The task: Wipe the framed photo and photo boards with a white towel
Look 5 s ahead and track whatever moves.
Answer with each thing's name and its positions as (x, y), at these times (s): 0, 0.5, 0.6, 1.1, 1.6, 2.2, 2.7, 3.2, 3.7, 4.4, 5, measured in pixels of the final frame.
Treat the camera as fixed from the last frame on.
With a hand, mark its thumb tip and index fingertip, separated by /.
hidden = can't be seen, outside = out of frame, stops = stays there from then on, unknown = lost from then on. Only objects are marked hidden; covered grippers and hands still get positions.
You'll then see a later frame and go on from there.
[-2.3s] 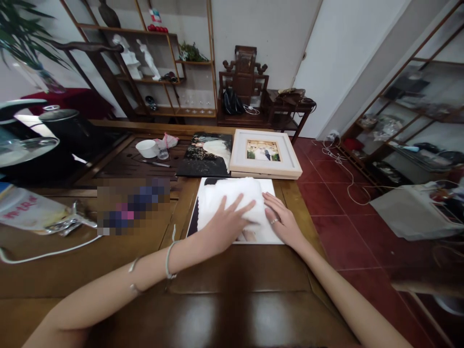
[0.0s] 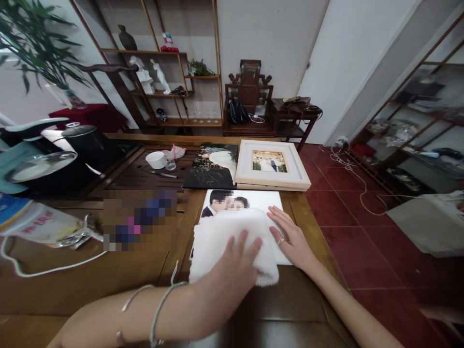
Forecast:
white towel: (235, 246) (234, 211) (233, 213) (235, 243) (209, 212) (215, 218) (214, 231) (211, 205) (236, 252) (236, 257) (254, 204)
left hand: (249, 271)/(256, 263) (248, 235)/(257, 228) (248, 238)/(256, 232) (247, 272)/(259, 267) (221, 231)/(232, 225) (221, 240)/(235, 237) (222, 256)/(233, 256) (219, 225)/(229, 222) (251, 280)/(256, 276) (251, 288)/(253, 283) (276, 221)/(280, 219)
right hand: (272, 228)/(265, 213) (272, 228)/(265, 213) (272, 228)/(265, 213) (272, 228)/(265, 214) (271, 228)/(265, 214) (272, 228)/(265, 214) (272, 227)/(265, 214) (272, 228)/(265, 215) (274, 227)/(266, 214) (283, 220)/(276, 206) (274, 227)/(265, 218)

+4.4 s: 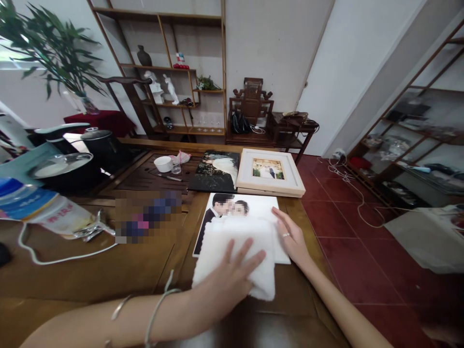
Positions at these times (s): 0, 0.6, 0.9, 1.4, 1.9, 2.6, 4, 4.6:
white towel: (236, 255) (254, 206) (219, 210) (218, 252) (209, 204) (213, 211) (235, 258) (236, 209)
left hand: (248, 284)/(251, 281) (273, 221)/(277, 220) (227, 226)/(236, 226) (227, 279)/(230, 283) (218, 222)/(226, 219) (226, 227)/(233, 223) (245, 277)/(250, 271) (248, 228)/(259, 224)
right hand: (279, 222)/(274, 209) (271, 228)/(263, 220) stops

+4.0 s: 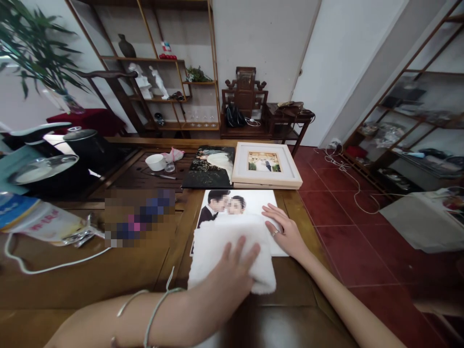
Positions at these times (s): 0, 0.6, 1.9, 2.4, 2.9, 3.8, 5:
white towel: (233, 253) (232, 204) (243, 246) (229, 203) (232, 240) (226, 243) (208, 199)
left hand: (244, 271)/(248, 265) (245, 223)/(256, 218) (259, 272)/(262, 267) (243, 223)/(249, 219) (244, 267)/(252, 265) (234, 268)/(248, 269) (217, 216)/(228, 214)
right hand: (267, 222)/(260, 213) (268, 221)/(261, 212) (276, 215)/(268, 204) (269, 220)/(262, 209) stops

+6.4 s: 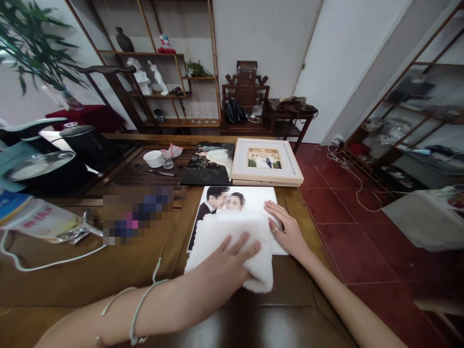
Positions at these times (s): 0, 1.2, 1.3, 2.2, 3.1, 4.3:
white towel: (231, 249) (228, 218) (230, 202) (243, 196) (211, 250) (217, 224)
left hand: (237, 276)/(249, 272) (242, 242)/(258, 235) (244, 223)/(259, 216) (252, 209)/(266, 206) (199, 282)/(225, 282) (209, 247)/(235, 245)

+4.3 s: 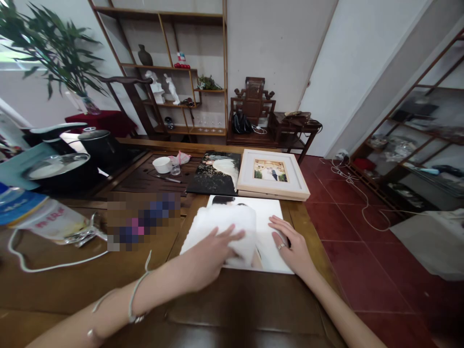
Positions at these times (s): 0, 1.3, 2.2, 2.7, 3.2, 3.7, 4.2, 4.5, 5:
white towel: (221, 236) (218, 218) (215, 206) (210, 264) (227, 211) (235, 256) (243, 218) (254, 236) (244, 227)
left hand: (212, 260)/(238, 259) (215, 241)/(236, 239) (209, 224)/(233, 223) (200, 297)/(226, 295) (229, 231)/(247, 228) (235, 285)/(259, 284) (250, 240)/(262, 236) (264, 271)/(271, 265) (246, 241)/(252, 253)
right hand: (275, 234)/(267, 226) (275, 234)/(267, 226) (275, 234)/(267, 226) (274, 233)/(267, 226) (275, 234)/(267, 226) (275, 234)/(267, 226) (278, 231)/(274, 216) (285, 230)/(279, 212) (277, 232)/(271, 217)

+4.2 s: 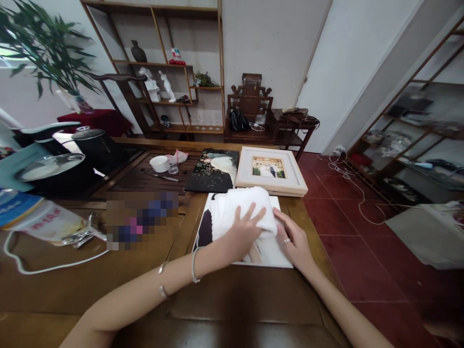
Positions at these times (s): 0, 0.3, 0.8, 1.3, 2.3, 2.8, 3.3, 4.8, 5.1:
white towel: (242, 215) (254, 232) (243, 223) (263, 205) (215, 230) (217, 209) (213, 229) (221, 205) (219, 232)
left hand: (249, 236)/(261, 232) (264, 266)/(270, 259) (246, 237)/(252, 249) (264, 222)/(282, 219) (204, 248)/(226, 252) (210, 224)/(228, 228) (204, 244)/(220, 253) (214, 223)/(239, 221) (213, 259)/(238, 256)
right hand: (277, 227)/(273, 212) (283, 226)/(278, 208) (276, 227)/(270, 213) (273, 230)/(267, 226) (272, 230)/(265, 221) stops

